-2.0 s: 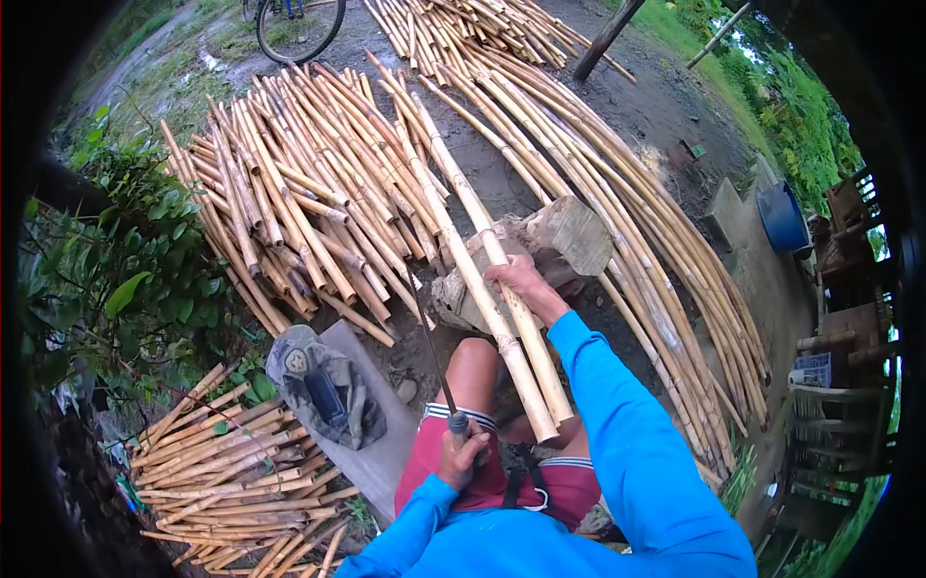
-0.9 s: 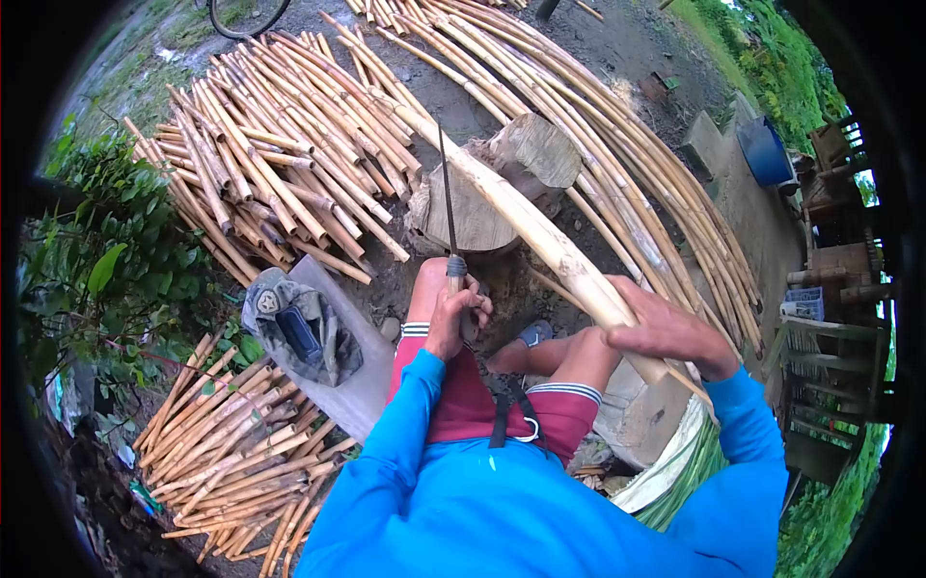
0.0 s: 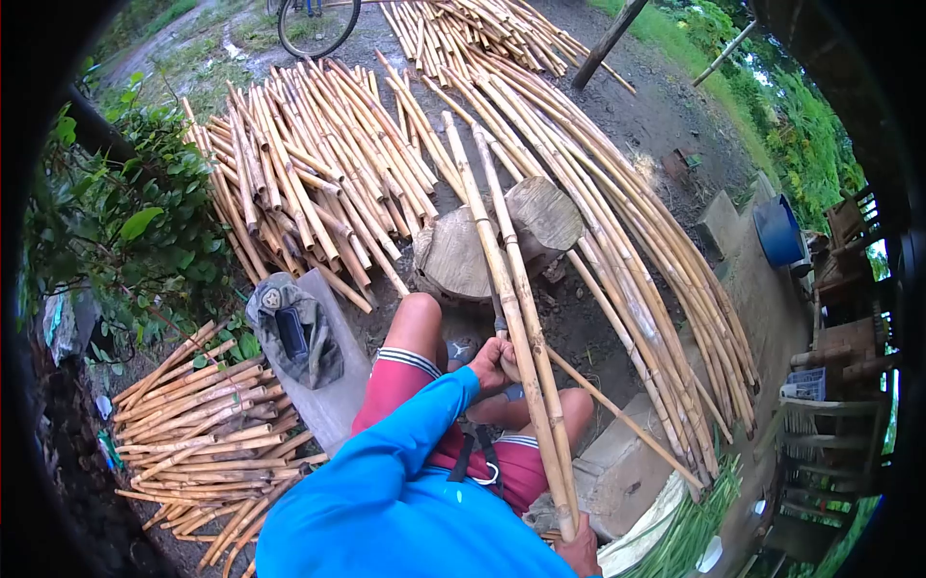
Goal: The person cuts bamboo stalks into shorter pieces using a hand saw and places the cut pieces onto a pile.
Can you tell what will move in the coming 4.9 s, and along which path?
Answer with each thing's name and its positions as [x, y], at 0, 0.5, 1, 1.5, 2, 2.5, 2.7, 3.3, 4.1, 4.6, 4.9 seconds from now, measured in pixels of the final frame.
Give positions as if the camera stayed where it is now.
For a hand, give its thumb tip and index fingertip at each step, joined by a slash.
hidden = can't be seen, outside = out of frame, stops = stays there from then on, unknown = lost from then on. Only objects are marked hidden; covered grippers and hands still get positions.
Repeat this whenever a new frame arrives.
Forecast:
hand saw: [495, 301] [502, 312] [180, 282] [172, 411] [179, 462] [184, 488] [205, 478] [166, 276] [451, 327] [455, 316] [454, 315]
pair of short bamboo pieces: [518, 303] [522, 270] [302, 304] [279, 428] [240, 455] [206, 434] [206, 434] hidden hidden hidden hidden
long bamboo stalk: [582, 267] [582, 267] [582, 267] [582, 267] [582, 267] [582, 267] [582, 267] [582, 267] [582, 267] [604, 277] [588, 275]
left hand: [505, 355]/[522, 348] [522, 368]/[536, 354] [332, 422]/[371, 321] [238, 458]/[234, 436] [200, 477]/[198, 465] [197, 480]/[198, 480] [220, 472]/[224, 472] [224, 329]/[227, 331] [427, 369]/[422, 349] [439, 353]/[431, 337] [440, 350]/[433, 335]
right hand: [556, 537]/[577, 516] [570, 509]/[593, 493] [591, 361]/[602, 335] [450, 391]/[438, 354] [351, 434]/[351, 406] [306, 483]/[286, 460] [343, 485]/[329, 475] [529, 384]/[519, 386] [604, 364]/[603, 367] [615, 330]/[626, 321] [604, 330]/[609, 331]

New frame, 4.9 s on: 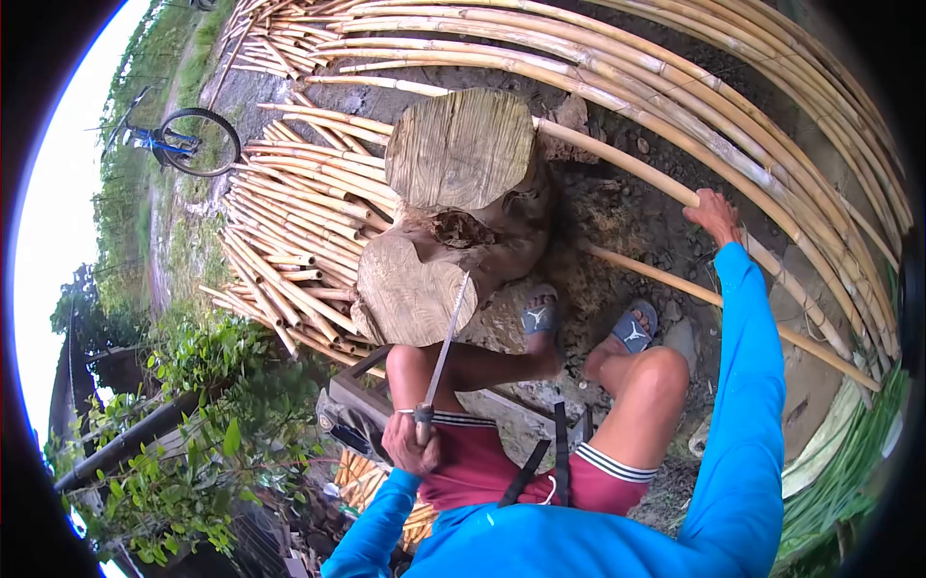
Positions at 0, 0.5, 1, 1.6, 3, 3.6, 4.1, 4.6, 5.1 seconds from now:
hand saw: [437, 373] [441, 379] [442, 390] [444, 394] [443, 367] [451, 372] [449, 389] [456, 389] [498, 380]
long bamboo stalk: [608, 153] [636, 167] [611, 306] [613, 344] [644, 333] [644, 333] [644, 333] [561, 278] [580, 290]
thin bamboo measuring stick: [712, 298] [712, 298] [712, 298] [712, 298] [756, 335] [797, 360] [747, 372] [722, 349] [733, 360]
left hand: [433, 430]/[416, 421] [437, 439]/[418, 429] [438, 444]/[423, 436] [444, 450]/[427, 438] [456, 435]/[431, 415] [458, 439]/[436, 427] [452, 448]/[435, 444] [447, 445]/[431, 438] [479, 438]/[466, 433]
right hand: [691, 212]/[700, 204] [772, 270]/[777, 258] [772, 423]/[785, 411] [708, 406]/[724, 392] [701, 318]/[706, 309] [809, 370]/[806, 396] [768, 385]/[770, 398] [770, 376]/[768, 385] [770, 376]/[767, 386]

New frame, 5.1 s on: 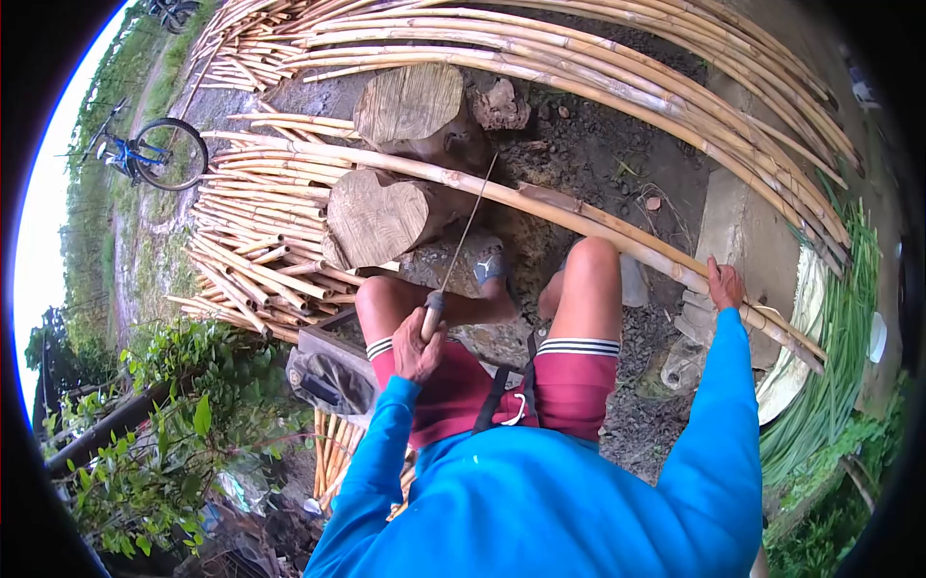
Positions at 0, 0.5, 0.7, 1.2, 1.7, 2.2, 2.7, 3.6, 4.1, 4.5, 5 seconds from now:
hand saw: [451, 267] [475, 207] [481, 203] [476, 216] [468, 211] [473, 199] [474, 207] [474, 220] stops
long bamboo stalk: [514, 199] [508, 196] [506, 195] [505, 191] [496, 187] [539, 212] [509, 200] [505, 191] stops
thin bamboo measuring stick: [673, 254] [673, 254] [669, 252] [657, 246] [653, 245] [695, 266] [685, 260] [648, 213] [407, 164] [247, 284] [211, 265]
left hand: [441, 330]/[429, 327] [473, 262]/[467, 263] [474, 256]/[467, 265] [473, 259]/[471, 260] [464, 261]/[461, 263] [470, 251]/[461, 263] [474, 252]/[464, 260] [466, 271]/[463, 270] [474, 274]/[477, 271] stops
right hand: [711, 256]/[715, 274] [711, 257]/[716, 276] [710, 257]/[715, 275] [709, 257]/[712, 275] [710, 260]/[714, 273] [711, 263]/[714, 278] [712, 264]/[713, 280] [709, 232]/[718, 244] [612, 263]/[629, 271] [505, 300]/[517, 290] [453, 271]/[477, 273]

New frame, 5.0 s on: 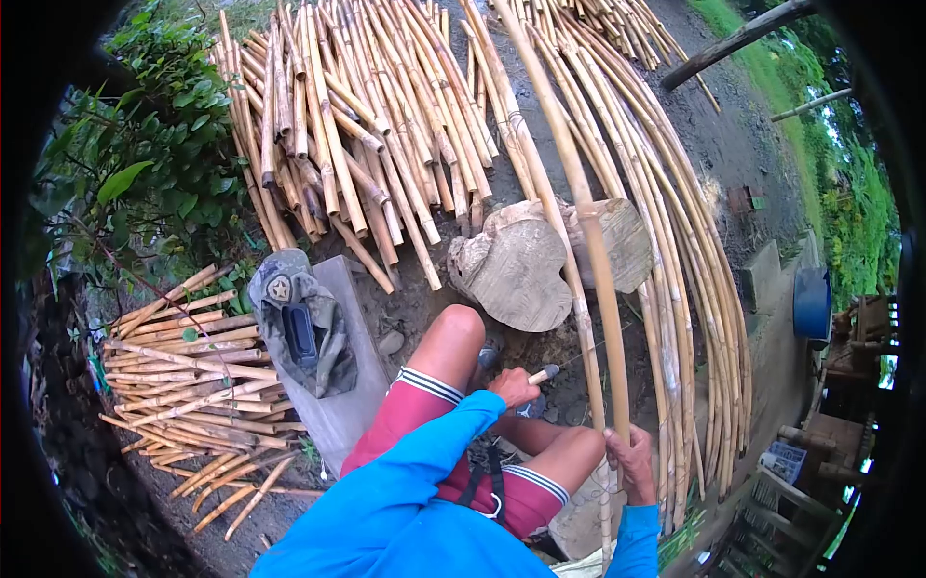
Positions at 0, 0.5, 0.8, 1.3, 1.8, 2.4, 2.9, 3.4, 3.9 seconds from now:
hand saw: [566, 364] [560, 370] [553, 373] [565, 360] [543, 389] [560, 334] [558, 336] [563, 347] [560, 351]
long bamboo stalk: [573, 275] [573, 275] [573, 275] [573, 275] [573, 275] [573, 275] [573, 275] [573, 275] [572, 329]
thin bamboo measuring stick: [596, 253] [523, 107] [519, 104] [539, 165] [552, 136] [718, 442] [640, 483] [639, 451] [639, 451]
left hand: [534, 390]/[528, 386] [536, 391]/[525, 387] [542, 391]/[526, 389] [523, 402]/[512, 396] [536, 403]/[529, 398] [528, 375]/[517, 379] [530, 372]/[517, 378] [536, 380]/[522, 388] [526, 389]/[513, 389]
right hand: [607, 431]/[608, 440] [552, 206]/[559, 220] [550, 193]/[561, 206] [558, 206]/[560, 215] [589, 240]/[584, 257] [699, 529]/[696, 541] outside [657, 493]/[659, 495] [595, 359]/[588, 366]

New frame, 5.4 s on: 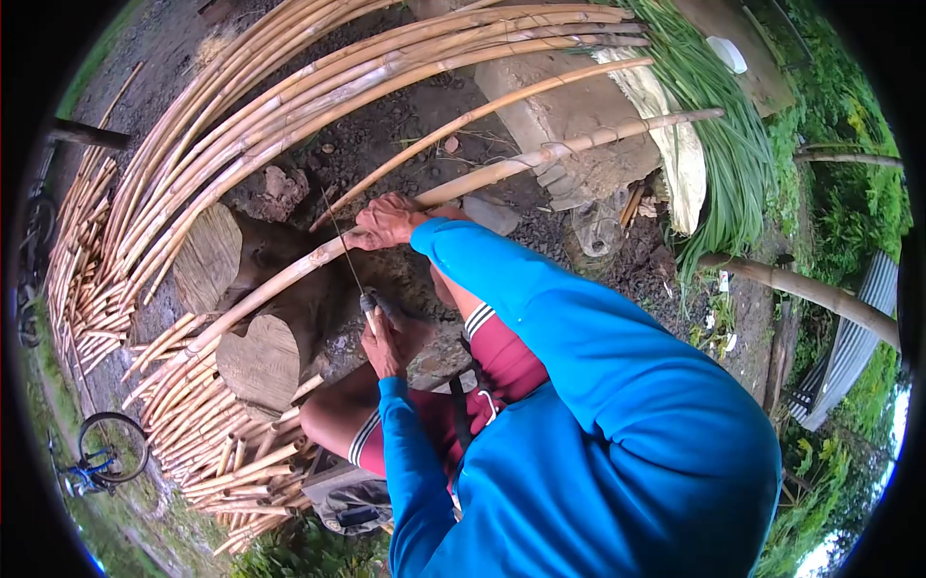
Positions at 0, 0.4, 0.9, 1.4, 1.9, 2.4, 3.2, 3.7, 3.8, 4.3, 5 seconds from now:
hand saw: [353, 270] [357, 275] [353, 273] [358, 273] [366, 285] [357, 259] [356, 258] [375, 300] [351, 241] [367, 277] [358, 257]
long bamboo stalk: [344, 243] [318, 256] [331, 249] [333, 248] [337, 247] [350, 239] [354, 241] stops
left hand: [374, 310]/[387, 326] [379, 308]/[392, 320] [379, 306]/[396, 317] [383, 306]/[396, 321] [391, 321]/[399, 339] [390, 308]/[392, 318] [393, 304]/[393, 310] [404, 343]/[406, 345] [390, 303]/[391, 310] [400, 322]/[393, 319] [390, 318]/[389, 317]
right hand: [349, 242]/[376, 229] [344, 241]/[368, 230] [344, 240]/[370, 230] [348, 236]/[368, 229] [349, 240]/[370, 229] [389, 231]/[396, 213] stops

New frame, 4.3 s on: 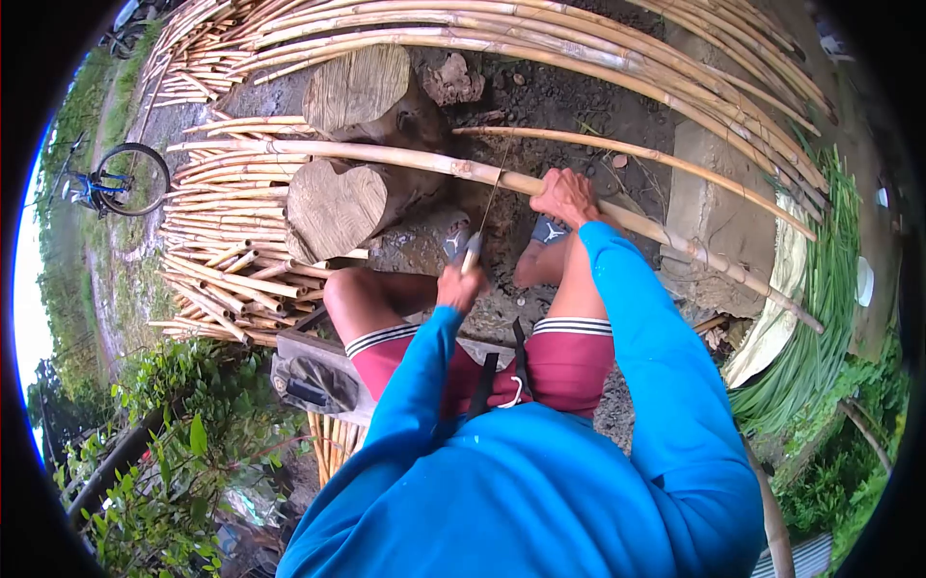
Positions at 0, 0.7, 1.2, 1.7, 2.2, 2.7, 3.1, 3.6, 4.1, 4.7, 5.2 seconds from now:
hand saw: [486, 211] [492, 190] [482, 225] [502, 166] [490, 200] [483, 222] [490, 199] [502, 156] [486, 201] [466, 185] [492, 178]
left hand: [484, 269]/[478, 261] [479, 259]/[475, 257] [471, 283]/[472, 277] [488, 241]/[486, 251] [488, 260]/[478, 259] [478, 276]/[476, 275] [483, 250]/[478, 256] [489, 238]/[491, 233] [475, 278]/[474, 274] [469, 246]/[458, 249] [489, 234]/[483, 235]
right hand: [542, 196]/[551, 189] [543, 197]/[550, 187] [542, 194]/[551, 187] [542, 194]/[550, 188] [541, 195]/[549, 189] [541, 196]/[550, 188] [539, 192]/[548, 184] [539, 194]/[548, 188] [540, 195]/[547, 189] [539, 196]/[546, 188] [524, 203]/[542, 199]

